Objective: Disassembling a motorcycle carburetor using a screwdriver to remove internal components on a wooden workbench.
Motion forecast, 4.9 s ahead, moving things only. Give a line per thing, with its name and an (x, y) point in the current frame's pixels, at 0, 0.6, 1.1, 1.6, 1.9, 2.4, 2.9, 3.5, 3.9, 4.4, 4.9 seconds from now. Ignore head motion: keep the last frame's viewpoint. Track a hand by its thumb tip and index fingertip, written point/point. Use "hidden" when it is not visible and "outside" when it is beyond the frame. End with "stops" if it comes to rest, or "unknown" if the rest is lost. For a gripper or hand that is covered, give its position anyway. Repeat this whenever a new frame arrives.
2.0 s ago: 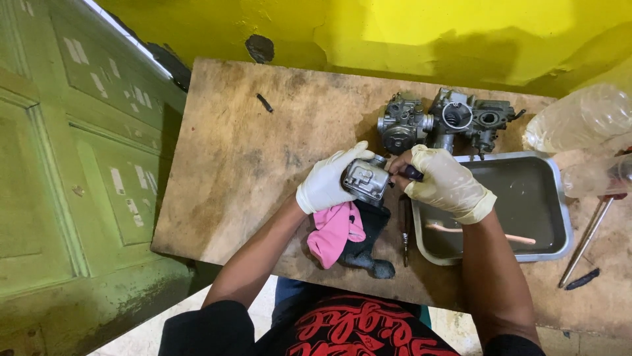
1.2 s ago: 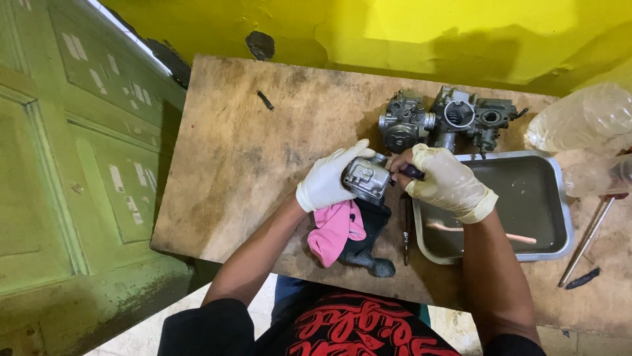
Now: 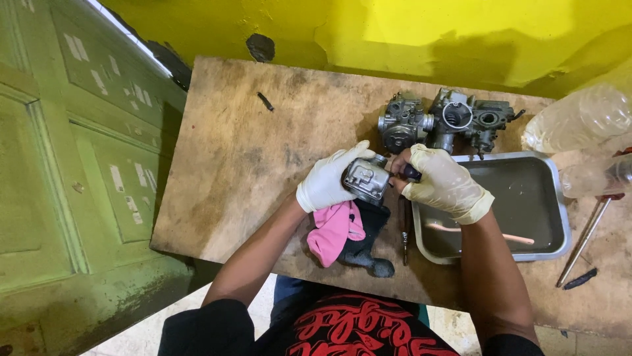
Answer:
purple-handled screwdriver: (413, 173) (413, 172) (412, 173) (413, 173) (413, 173) (412, 173) (412, 173) (414, 173) (417, 172) (442, 168) (448, 197)
right hand: (394, 184)/(393, 169) (393, 185)/(392, 169) (393, 183)/(390, 170) (394, 183)/(391, 167) (392, 182)/(391, 168) (393, 180)/(393, 166) (392, 179)/(391, 165) (393, 181)/(391, 166) (398, 176)/(396, 164) (426, 177)/(432, 172) (483, 197)/(475, 201)

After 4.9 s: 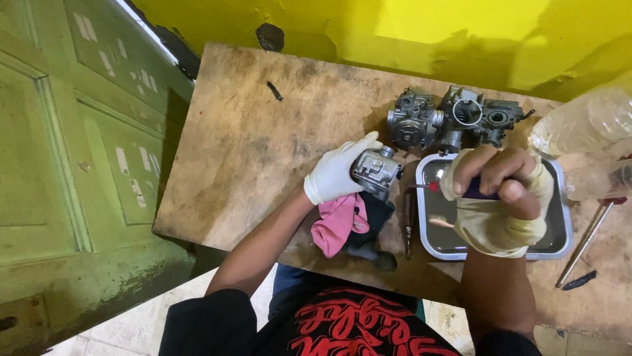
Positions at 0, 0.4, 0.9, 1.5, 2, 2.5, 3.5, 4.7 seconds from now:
purple-handled screwdriver: (464, 188) (457, 190) (460, 192) (450, 182) (426, 163) (449, 188) (426, 185) (412, 174)
right hand: (501, 188)/(490, 193) (494, 188)/(480, 198) (490, 188)/(481, 199) (522, 178)/(499, 190) (478, 149)/(457, 160) (511, 178)/(491, 193) (449, 166)/(431, 174) (426, 163)/(425, 144)

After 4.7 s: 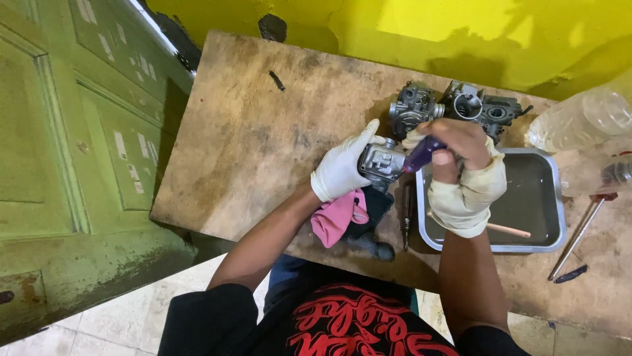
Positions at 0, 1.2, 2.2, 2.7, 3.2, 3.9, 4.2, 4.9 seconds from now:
purple-handled screwdriver: (418, 158) (422, 151) (425, 147) (424, 149) (422, 149) (424, 149) (426, 151) (466, 164)
right hand: (432, 147)/(431, 129) (418, 160)/(442, 127) (438, 142)/(447, 112) (419, 153)/(439, 118) (410, 153)/(439, 124) (441, 147)/(456, 119) (446, 154)/(451, 116) (470, 172)/(452, 162)

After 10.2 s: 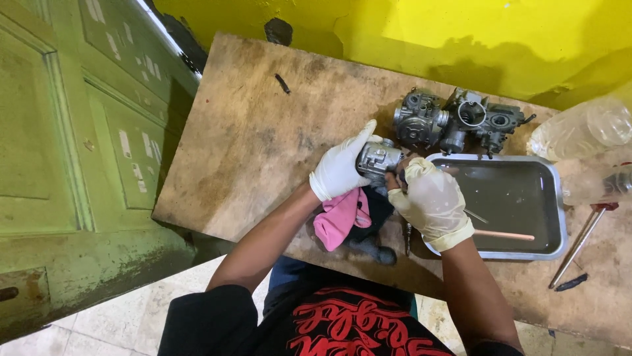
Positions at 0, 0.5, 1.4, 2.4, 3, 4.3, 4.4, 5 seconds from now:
silver carburetor with square float bowl: (379, 161) (379, 161) (379, 161) (378, 162) (380, 162) (382, 170) stops
purple-handled screwdriver: (401, 178) (403, 178) (401, 178) (406, 177) (450, 170) (406, 184) (428, 172) (417, 156)
right hand: (382, 180)/(407, 182) (389, 190)/(410, 182) (384, 177)/(407, 186) (388, 175)/(402, 174) (443, 176)/(446, 168) (383, 191)/(392, 156) (392, 179)/(406, 159) (453, 136)/(433, 160)

